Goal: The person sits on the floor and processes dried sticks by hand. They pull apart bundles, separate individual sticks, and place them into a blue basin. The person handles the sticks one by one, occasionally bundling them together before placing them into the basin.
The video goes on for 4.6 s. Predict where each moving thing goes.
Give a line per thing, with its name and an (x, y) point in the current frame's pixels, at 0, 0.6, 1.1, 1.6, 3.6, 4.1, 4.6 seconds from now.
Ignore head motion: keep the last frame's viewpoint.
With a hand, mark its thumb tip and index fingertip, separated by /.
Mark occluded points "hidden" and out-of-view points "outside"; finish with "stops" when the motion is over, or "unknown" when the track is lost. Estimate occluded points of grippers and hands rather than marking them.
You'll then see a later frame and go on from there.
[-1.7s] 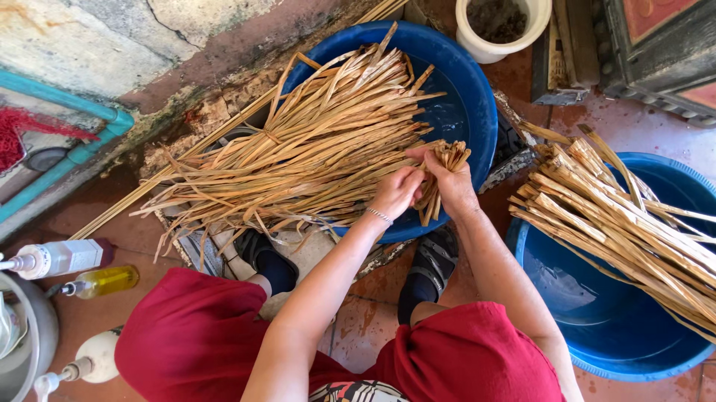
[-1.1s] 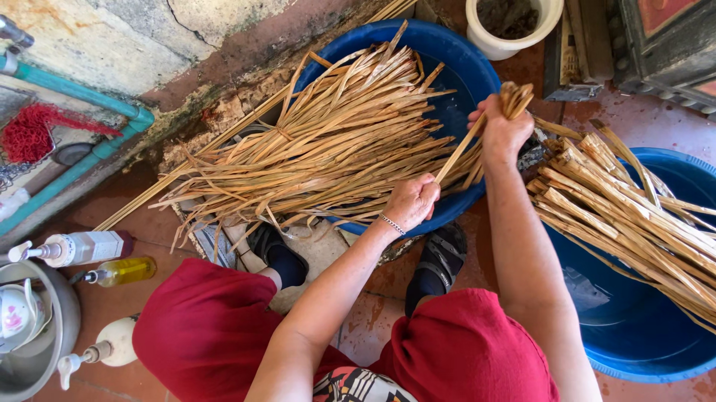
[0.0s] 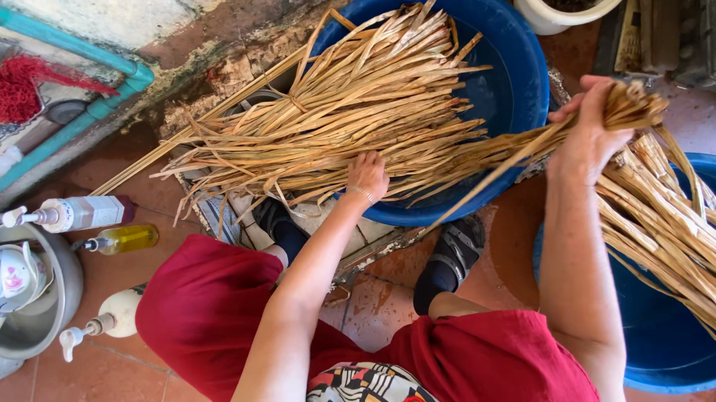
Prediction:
thick bundle of dried sticks: (526, 145) (485, 164) (469, 160) (498, 145) (469, 64) (392, 170) (398, 181)
left hand: (385, 175)/(382, 163) (397, 162)/(396, 158) (456, 138)/(459, 137) (470, 165)/(466, 178) (408, 133)/(397, 119) (352, 175)/(376, 159) (368, 174)/(371, 155)
right hand: (601, 76)/(589, 80) (511, 117)/(498, 118) (473, 118)/(467, 116) (560, 74)/(546, 81) unknown

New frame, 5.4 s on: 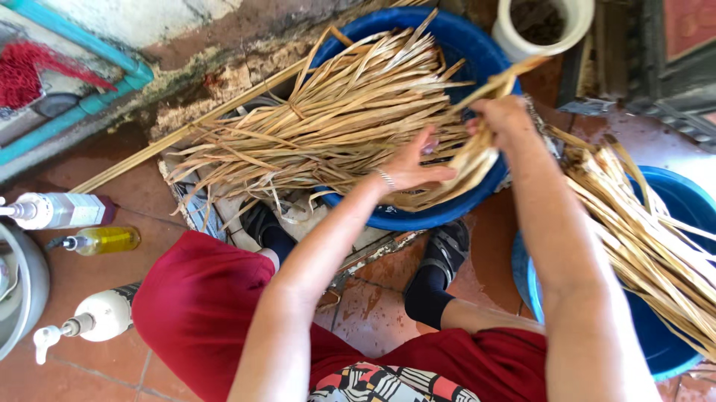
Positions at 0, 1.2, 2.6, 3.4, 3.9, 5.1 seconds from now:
thick bundle of dried sticks: (472, 165) (451, 66) (613, 291) (605, 267) (605, 267) hidden
left hand: (453, 174)/(436, 128) outside (536, 195)/(508, 179) (442, 150)/(438, 149) (419, 192)/(420, 175) (403, 218)/(402, 194)
right hand: (473, 104)/(476, 103) (488, 155)/(514, 124) (642, 302)/(591, 284) (623, 256)/(593, 240) (515, 223)/(511, 219) (470, 120)/(460, 116)

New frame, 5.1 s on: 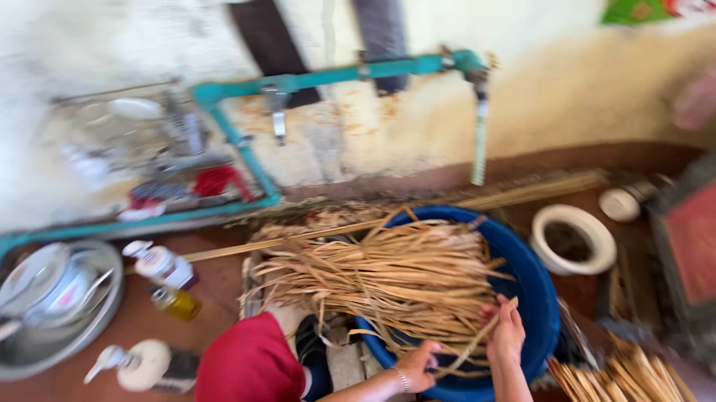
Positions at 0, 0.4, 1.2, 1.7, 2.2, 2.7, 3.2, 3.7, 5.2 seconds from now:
thin bundle of dried sticks: (472, 344) (482, 338) (503, 325) (533, 341) (539, 361) (538, 332) (503, 377) (505, 352) (567, 369)
left hand: (431, 376)/(435, 350) (471, 322)/(474, 323) (500, 335)/(503, 342) (496, 361)/(493, 366) (469, 378)/(465, 380) (426, 360)/(433, 348) (457, 333)/(461, 317) (509, 324)/(505, 331) (499, 377)/(493, 377)
right hand: (507, 302)/(499, 296) (462, 305)/(446, 306) (522, 272)/(511, 280) (614, 270)/(601, 270) (695, 284)/(670, 277) (683, 282)/(650, 274) (535, 324)/(517, 322) (528, 307)/(518, 301) outside

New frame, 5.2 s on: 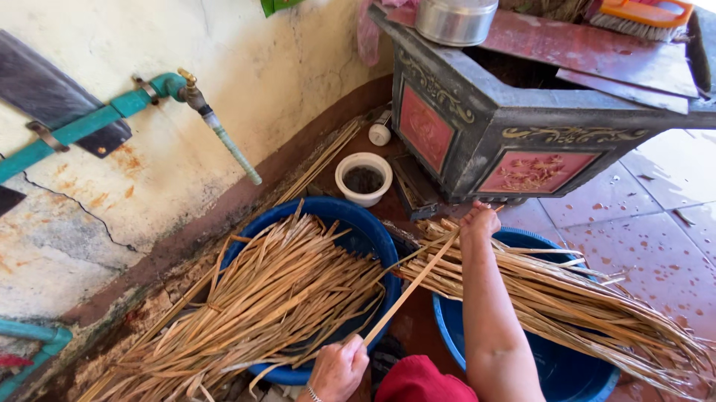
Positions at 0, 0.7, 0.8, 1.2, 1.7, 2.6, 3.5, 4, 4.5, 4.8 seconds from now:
thin bundle of dried sticks: (408, 288) (396, 272) (394, 274) (380, 299) (374, 301) (352, 296) (369, 299) (338, 292) (353, 321) (338, 313)
single broad dried stick: hidden hidden hidden hidden hidden hidden (329, 314) (278, 303) (260, 297) (294, 312)
left hand: (364, 345)/(361, 350) (310, 308)/(303, 288) (310, 305)/(302, 289) (314, 301)/(309, 298) (350, 310)/(352, 311) (347, 273)/(352, 279) (335, 316)/(334, 307) (286, 304)/(284, 295) (267, 295)/(260, 285) (293, 315)/(293, 324)
right hand: (479, 201)/(477, 201) (429, 214)/(420, 219) (410, 219)/(402, 224) (365, 257)/(367, 265) (382, 250)/(375, 247) (345, 256)/(339, 264) (351, 247)/(345, 253) (339, 274)/(318, 248) (313, 307)/(308, 307) (316, 291)/(308, 287)

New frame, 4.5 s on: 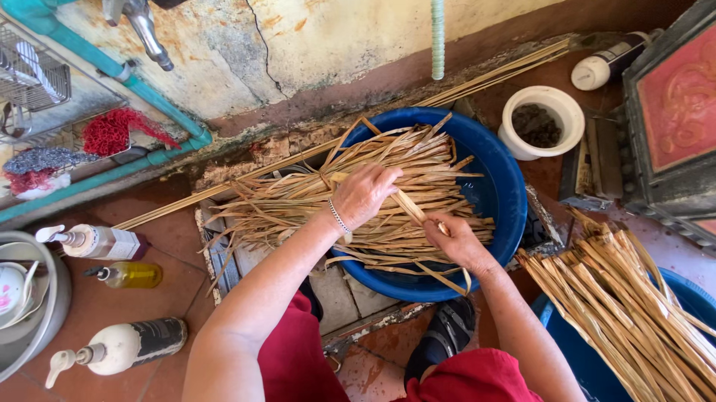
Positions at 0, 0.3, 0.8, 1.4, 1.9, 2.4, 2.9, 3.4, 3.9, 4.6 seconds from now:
thin bundle of dried sticks: (459, 262) (451, 247) (451, 246) (447, 247) (439, 246) (443, 246) (498, 243) (460, 252) (457, 247) (452, 240)
single broad dried stick: (386, 188) (407, 219) (355, 214) (377, 233) (371, 229) (404, 192) (394, 188) (388, 186) (392, 187) (421, 217)
left hand: (397, 190)/(397, 177) (404, 221)/(399, 228) (396, 211)/(392, 213) (419, 232)/(426, 205) (408, 217)/(413, 210) (417, 197)/(420, 179) (387, 192)/(389, 188) (381, 180)/(385, 178) (395, 193)/(393, 185) (422, 226)/(429, 194)
right hand: (427, 226)/(420, 222) (440, 214)/(435, 206) (440, 221)/(433, 217) (441, 228)/(431, 210) (431, 227)/(423, 212) (445, 193)/(436, 182) (512, 181)/(498, 195) (430, 222)/(427, 217) (426, 215)/(427, 209) (438, 206)/(436, 199)

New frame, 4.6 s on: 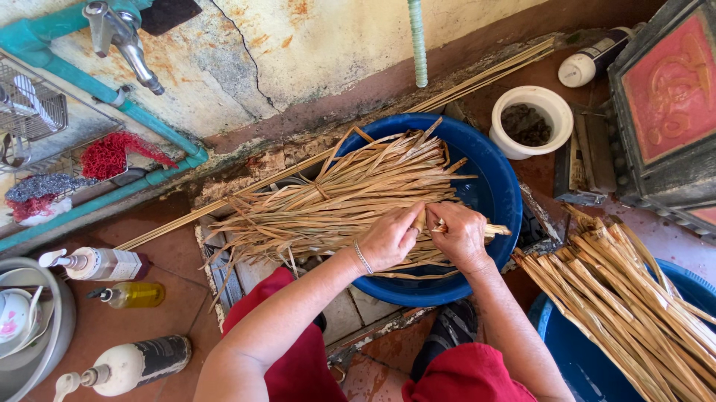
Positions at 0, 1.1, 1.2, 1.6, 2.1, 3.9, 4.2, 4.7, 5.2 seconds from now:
thin bundle of dried sticks: (447, 246) (474, 236) (456, 247) (483, 221) (471, 216) (511, 198) (465, 236) (429, 260) (435, 258)
single broad dried stick: (416, 223) (396, 183) (411, 192) (431, 221) (461, 206) hidden hidden hidden hidden
left hand: (418, 233)/(422, 200) (388, 186)/(389, 180) (398, 194)/(401, 189) (400, 232)/(404, 225) (455, 219)/(450, 201) (381, 284)/(378, 266) (398, 281)/(399, 238) (387, 281)/(388, 260) (393, 251)/(381, 256)
right hand: (432, 212)/(429, 206) (485, 180)/(470, 178) (471, 186)/(444, 188) (544, 180)/(531, 181) (512, 163)/(494, 161) (645, 70)/(637, 75) (472, 177)/(467, 186) (416, 259)/(420, 230) (468, 225)/(464, 227)

